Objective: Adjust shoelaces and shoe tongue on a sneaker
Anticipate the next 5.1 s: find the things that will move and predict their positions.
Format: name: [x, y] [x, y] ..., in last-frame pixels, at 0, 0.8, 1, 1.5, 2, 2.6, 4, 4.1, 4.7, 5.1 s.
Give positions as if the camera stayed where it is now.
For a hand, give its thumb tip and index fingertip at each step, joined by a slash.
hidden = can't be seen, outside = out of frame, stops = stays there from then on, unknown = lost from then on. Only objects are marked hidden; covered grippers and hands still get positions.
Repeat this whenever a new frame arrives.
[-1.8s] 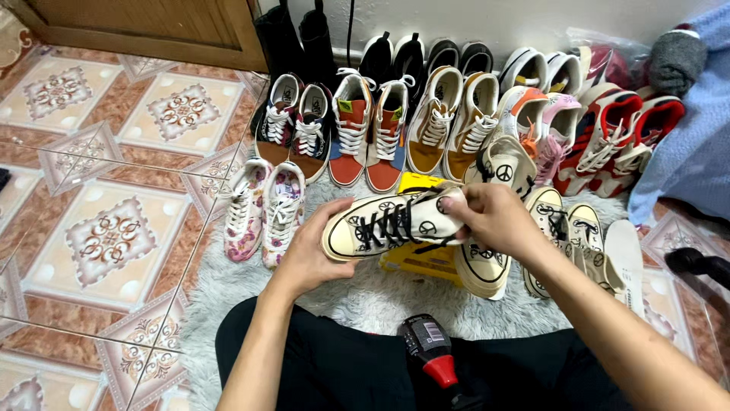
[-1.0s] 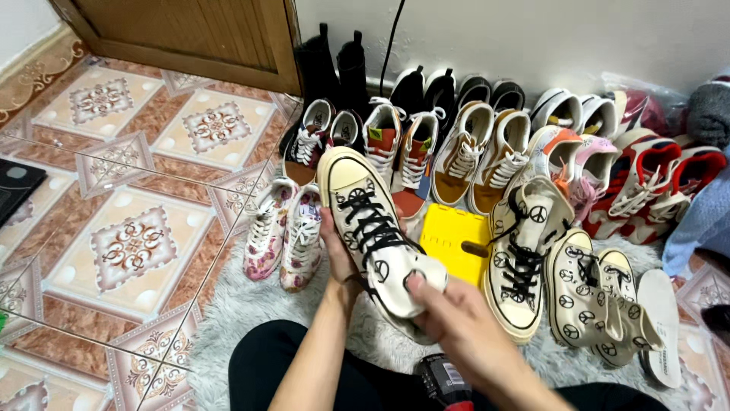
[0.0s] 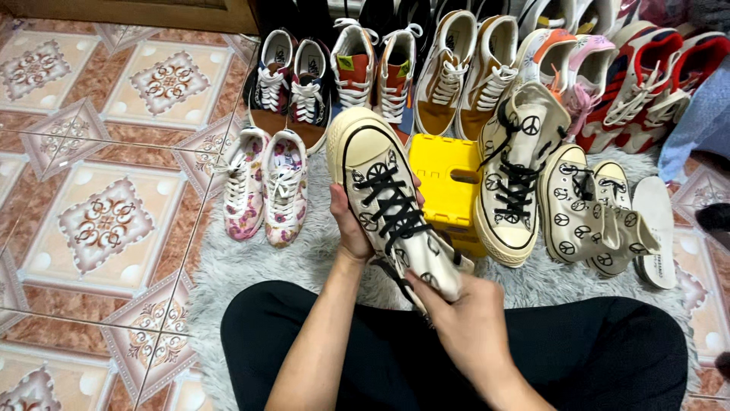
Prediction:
cream peace-sign high-top sneaker with black laces: [390, 208] [422, 240] [434, 235] [428, 236] [430, 243] [434, 245] [448, 247] [445, 249] [442, 253] [433, 250]
left hand: [335, 186]/[400, 169] [370, 183]/[419, 169] [386, 175]/[436, 170] [378, 168]/[422, 159] [386, 176]/[433, 165] [393, 179]/[435, 169] [427, 185]/[457, 186] [429, 180]/[463, 176] [435, 173]/[466, 172] [405, 172]/[445, 172]
right hand: [409, 279]/[427, 305] [456, 224]/[452, 213] [451, 199]/[452, 192] [459, 203]/[457, 201] [453, 207]/[453, 208] [466, 200]/[459, 214] [462, 192]/[456, 224] [466, 192]/[447, 209] [465, 223]/[448, 220] [476, 218]/[464, 208]

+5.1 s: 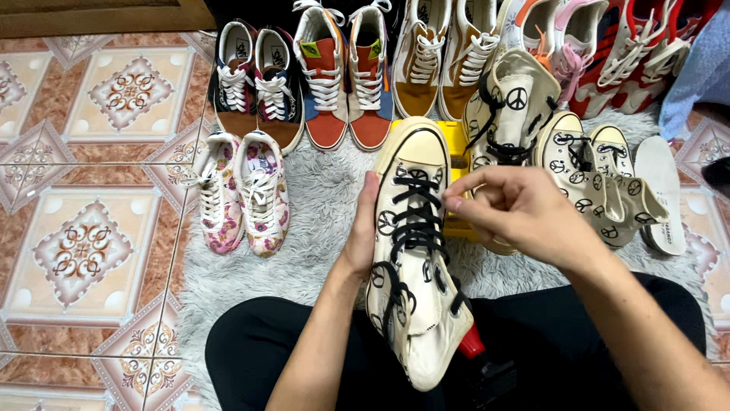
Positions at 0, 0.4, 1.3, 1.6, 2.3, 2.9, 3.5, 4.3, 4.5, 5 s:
cream peace-sign high-top sneaker with black laces: [413, 251] [414, 253] [413, 250] [419, 250] [419, 245] [423, 277] [405, 321] [416, 322] [418, 319] [421, 317]
left hand: [373, 170]/[421, 163] [376, 169]/[426, 167] [368, 166]/[414, 162] [380, 174]/[427, 169] [366, 184]/[395, 172] [417, 263]/[418, 249] [395, 315]/[389, 316] [420, 290]/[420, 283] [419, 283]/[414, 280] [407, 278]/[407, 273]
right hand: [454, 214]/[442, 203] [446, 206]/[434, 211] [456, 201]/[449, 194] [452, 209]/[444, 204] [446, 239]/[453, 202] [424, 291]/[470, 210] [410, 324]/[440, 250] [424, 316]/[433, 246] stops

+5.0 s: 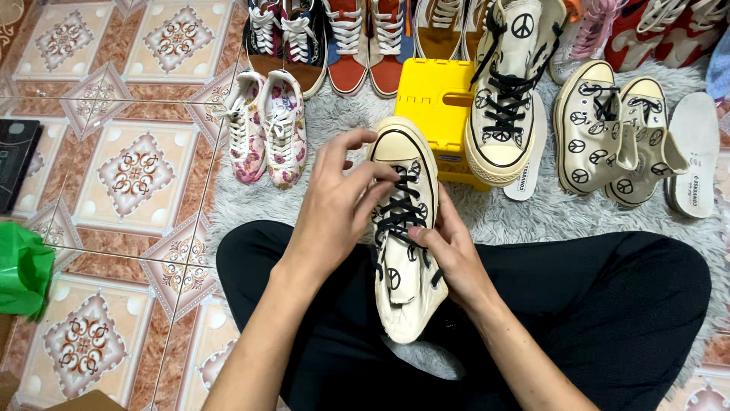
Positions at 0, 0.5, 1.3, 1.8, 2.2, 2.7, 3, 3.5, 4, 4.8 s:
cream peace-sign high-top sneaker with black laces: [405, 226] [397, 232] [402, 228] [403, 220] [411, 220] [410, 220] [410, 219] [408, 223] [420, 156] [383, 172]
left hand: [391, 182]/[392, 178] [411, 194]/[395, 198] [385, 190]/[373, 167] [368, 163]/[377, 154] [372, 166]/[392, 172] [367, 173]/[378, 167] [375, 167]/[394, 172] [367, 167]/[390, 171] [382, 88]/[401, 80] [365, 101]/[368, 100]
right hand: [410, 226]/[431, 170] [397, 236]/[426, 175] [411, 229]/[418, 173] [419, 192]/[427, 160] [415, 183]/[417, 184] [412, 173]/[405, 169] [406, 185]/[406, 181] [408, 180]/[419, 178] [440, 108]/[440, 102] [406, 136]/[407, 124]

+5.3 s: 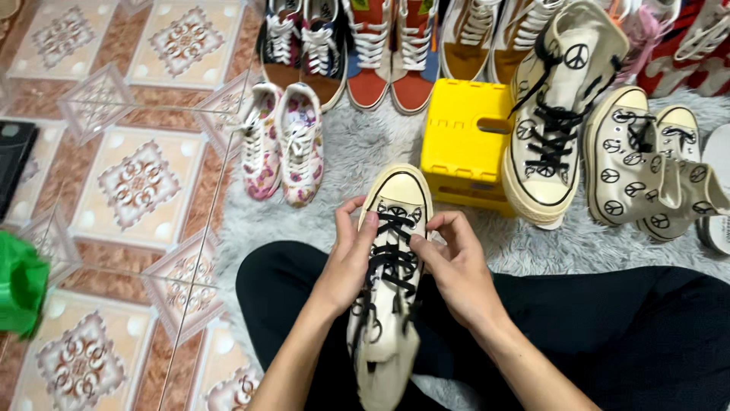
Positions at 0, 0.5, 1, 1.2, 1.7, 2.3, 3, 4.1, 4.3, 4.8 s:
cream peace-sign high-top sneaker with black laces: [390, 274] [444, 173] [458, 147] [458, 149] [452, 154] [457, 161] [455, 163] [462, 152] stops
left hand: [374, 207]/[370, 193] [445, 152]/[448, 142] [458, 122]/[456, 121] [453, 120]/[453, 119] [444, 137]/[444, 131] [455, 147]/[463, 137] [448, 149]/[447, 146] [441, 129]/[451, 130] [443, 130]/[438, 125] [444, 122]/[445, 122]
right hand: [412, 239]/[425, 226] [473, 133]/[496, 124] [486, 115]/[482, 95] [483, 118]/[485, 105] [471, 120]/[467, 120] [488, 123]/[484, 133] [484, 133]/[480, 138] [495, 132]/[489, 121] [489, 125]/[483, 118] [467, 129]/[472, 147]

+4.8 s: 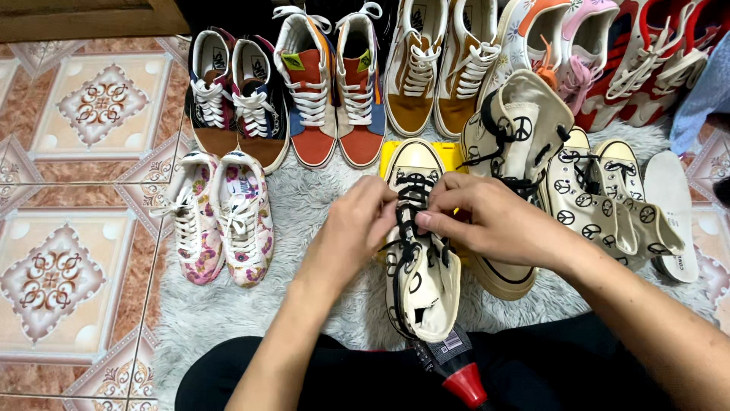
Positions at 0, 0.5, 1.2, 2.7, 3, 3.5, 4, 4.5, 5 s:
left hand: [397, 205]/[398, 206] [394, 215]/[395, 206] [389, 206]/[391, 193] [396, 209]/[397, 204] [401, 203]/[405, 195] [399, 211]/[394, 205] [396, 206]/[392, 202] [388, 202]/[383, 198] [412, 230]/[408, 223]
right hand: [422, 220]/[430, 235] [424, 222]/[419, 222] [405, 207]/[422, 226] [450, 217]/[435, 223] [451, 218]/[438, 205] [451, 224]/[438, 219] [445, 229]/[434, 234] [447, 216]/[440, 228] [443, 230]/[429, 233]

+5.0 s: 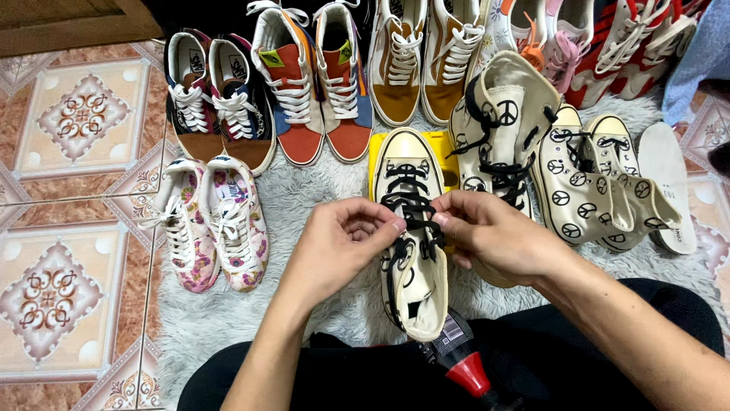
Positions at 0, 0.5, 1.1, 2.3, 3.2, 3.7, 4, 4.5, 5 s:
left hand: [401, 227]/[398, 220] [396, 229]/[402, 225] [403, 217]/[407, 215] [406, 216]/[398, 216] [386, 229]/[377, 225] [389, 230]/[384, 212] [379, 231]/[375, 206] [379, 242]/[399, 219] [389, 235]/[400, 223]
right hand: [435, 223]/[421, 227] [433, 219]/[425, 221] [462, 202]/[441, 197] [458, 246]/[430, 237] [453, 235]/[445, 242] [442, 234]/[428, 240] [433, 233]/[415, 236] [408, 241]/[409, 247] [413, 246]/[414, 235]

